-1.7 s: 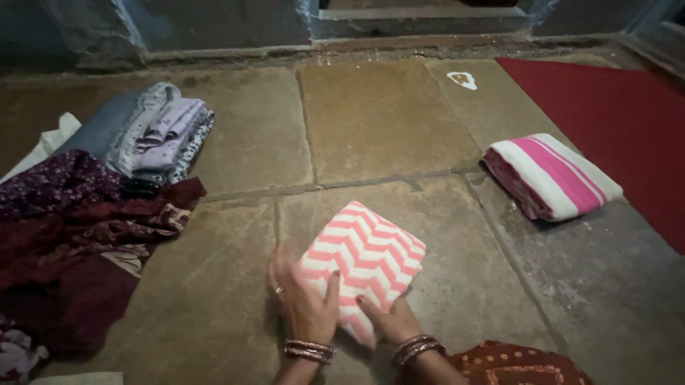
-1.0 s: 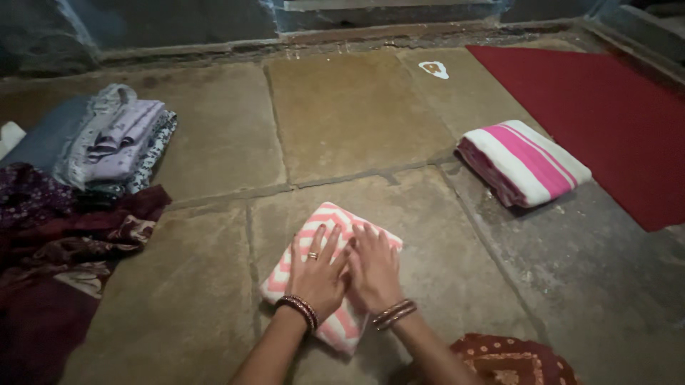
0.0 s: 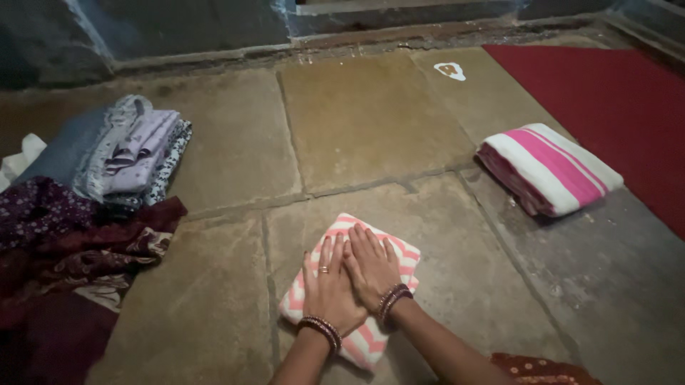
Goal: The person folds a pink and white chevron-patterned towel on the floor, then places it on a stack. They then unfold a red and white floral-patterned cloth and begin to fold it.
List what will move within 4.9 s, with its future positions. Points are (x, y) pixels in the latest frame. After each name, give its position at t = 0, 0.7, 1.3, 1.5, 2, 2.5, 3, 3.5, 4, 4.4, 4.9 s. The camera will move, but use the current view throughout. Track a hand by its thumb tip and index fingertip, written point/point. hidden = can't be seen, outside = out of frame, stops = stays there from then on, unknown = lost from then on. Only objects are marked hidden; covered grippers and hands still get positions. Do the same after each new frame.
pink and white chevron towel: (351, 287) (357, 300) (353, 303) (354, 302) (348, 303) (350, 302) (346, 300) (351, 299) stops
left hand: (371, 294)/(345, 237) (378, 301)/(336, 258) (360, 281)/(330, 259) (370, 280)/(350, 252) (402, 287)/(381, 265) (392, 279)/(380, 262) (392, 278)/(379, 263) (395, 274)/(387, 264) (394, 296)/(386, 262) (392, 287)/(380, 254) (394, 261)/(383, 235)
right hand: (345, 257)/(352, 227) (402, 295)/(409, 279) (403, 289)/(406, 281) (411, 291)/(406, 284) (407, 294)/(405, 287) (408, 286)/(403, 280) (393, 285)/(391, 285) (393, 281)/(397, 284) (408, 304)/(407, 285) (398, 278)/(410, 256) (405, 266)/(402, 260)

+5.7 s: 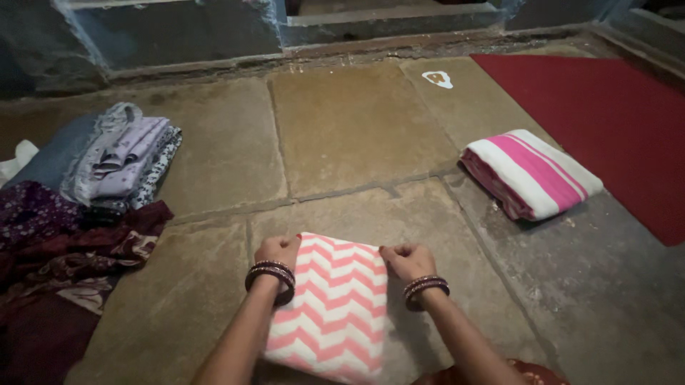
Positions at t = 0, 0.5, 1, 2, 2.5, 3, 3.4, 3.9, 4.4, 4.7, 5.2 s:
pink and white chevron towel: (332, 305) (331, 308) (337, 303) (335, 309) (335, 309) (324, 312) (335, 275) (341, 306) (339, 322) stops
left hand: (298, 236)/(290, 248) (301, 245)/(301, 252) (293, 238)/(289, 244) (340, 283)/(341, 256) (343, 286)/(331, 249) (312, 312)/(312, 303) (331, 331)/(337, 282) (365, 308)/(357, 293) (360, 312)/(342, 275) (326, 338)/(316, 304) (300, 322)/(291, 305)
right hand: (384, 249)/(387, 258) (385, 259)/(385, 268) (388, 254)/(391, 261) (348, 288)/(351, 257) (346, 294)/(353, 263) (350, 324)/(365, 289) (394, 282)/(385, 287) (382, 290)/(380, 266) (366, 308)/(372, 271) (335, 307)/(339, 268) (304, 336)/(315, 280)

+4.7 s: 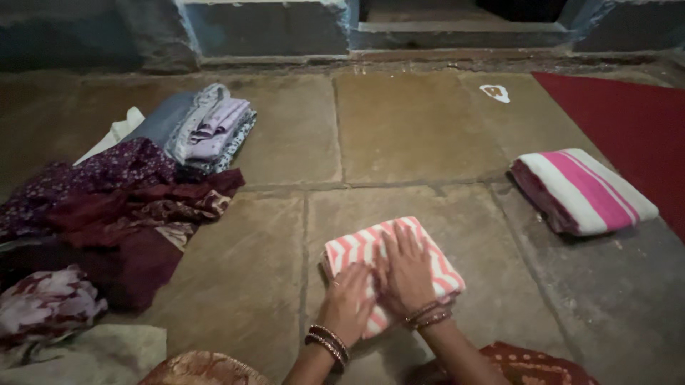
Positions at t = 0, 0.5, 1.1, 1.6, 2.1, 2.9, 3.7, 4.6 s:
pink and white chevron towel: (392, 274) (392, 274) (392, 274) (392, 274) (392, 274) (378, 255) (415, 250) (634, 147)
left hand: (370, 294)/(364, 265) (346, 281)/(340, 266) (340, 278)/(340, 274) (307, 264)/(276, 246) (370, 280)/(357, 248) (398, 315)/(379, 248) (361, 254)/(383, 247) (604, 174)/(578, 165)
right hand: (379, 273)/(386, 240) (350, 291)/(364, 247) (350, 291)/(364, 248) (351, 287)/(365, 247) (370, 282)/(372, 249) (447, 254)/(426, 266) (465, 262)/(437, 262) (684, 159)/(668, 154)

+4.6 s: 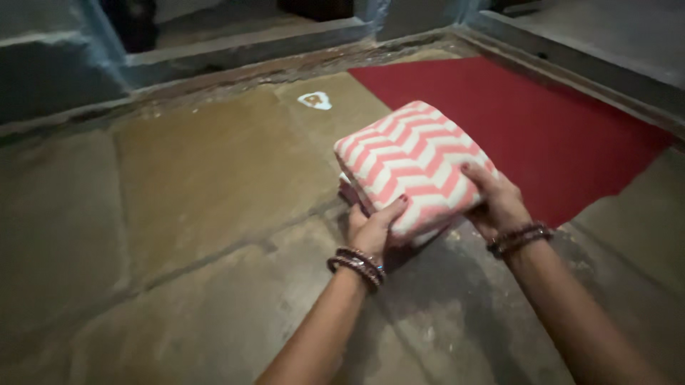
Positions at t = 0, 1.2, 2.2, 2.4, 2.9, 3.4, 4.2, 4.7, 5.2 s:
left hand: (402, 202)/(383, 190) (432, 206)/(392, 200) (414, 174)/(412, 151) (415, 175)/(413, 152) (355, 200)/(357, 176) outside outside outside outside
right hand: (466, 166)/(456, 157) (464, 164)/(471, 156) (419, 170)/(425, 147) (418, 172)/(423, 150) (368, 206)/(375, 181) outside/(18, 373) outside outside outside

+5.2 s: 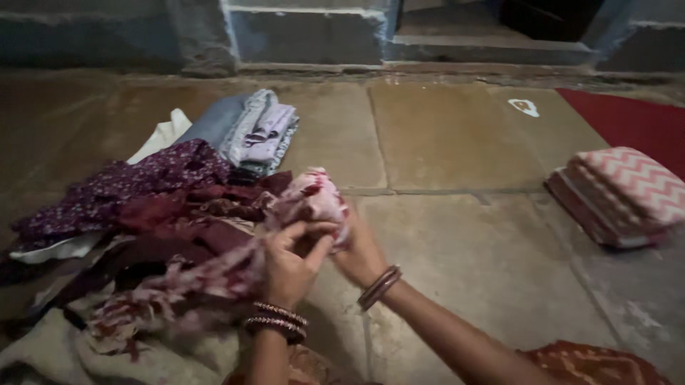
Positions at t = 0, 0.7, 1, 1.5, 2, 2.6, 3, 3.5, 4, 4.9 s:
red and white floral cloth: (268, 241) (396, 283) (419, 304) (390, 288) (399, 274) (448, 284) (412, 281) (428, 270) (438, 281) (470, 288)
maroon patterned cloth: (177, 230) (177, 230) (177, 230) (221, 231) (212, 227) (212, 227) (215, 234) (198, 224) stops
left hand: (325, 234)/(325, 225) (355, 283)/(355, 266) (410, 311)/(421, 287) (226, 308)/(217, 281) (379, 301)/(364, 259) (431, 325)/(426, 301) (238, 288)/(232, 276) (435, 324)/(421, 299) (416, 277)/(420, 280) (451, 280)/(441, 268)
right hand: (319, 244)/(325, 202) (491, 279)/(498, 270) (444, 330)/(447, 284) (489, 288)/(483, 272) (477, 290)/(503, 260) (455, 318)/(445, 291) (478, 294)/(477, 270) (478, 293)/(478, 260) (472, 299)/(486, 265) (460, 298)/(451, 266)

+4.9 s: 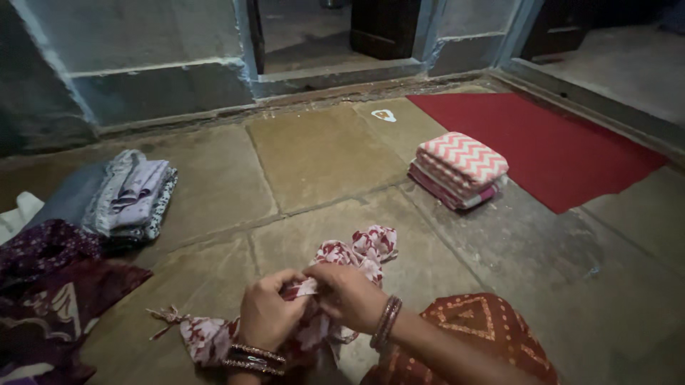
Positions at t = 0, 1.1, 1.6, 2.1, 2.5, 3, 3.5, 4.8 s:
red and white floral cloth: (316, 289) (294, 296) (309, 285) (314, 282) (317, 291) (287, 191) (254, 77) (275, 231)
left hand: (312, 286)/(304, 278) (170, 280)/(165, 282) (174, 295)/(168, 288) (213, 311)/(204, 300) (292, 340)/(296, 324) (320, 317)/(319, 310) (168, 146)/(164, 137) (285, 293)/(275, 269)
right hand: (322, 300)/(308, 274) (419, 211)/(412, 190) (475, 201)/(464, 189) (441, 235)/(428, 224) (373, 299)/(362, 287) (346, 280)/(341, 279) (375, 134)/(370, 108) (343, 276)/(340, 250)

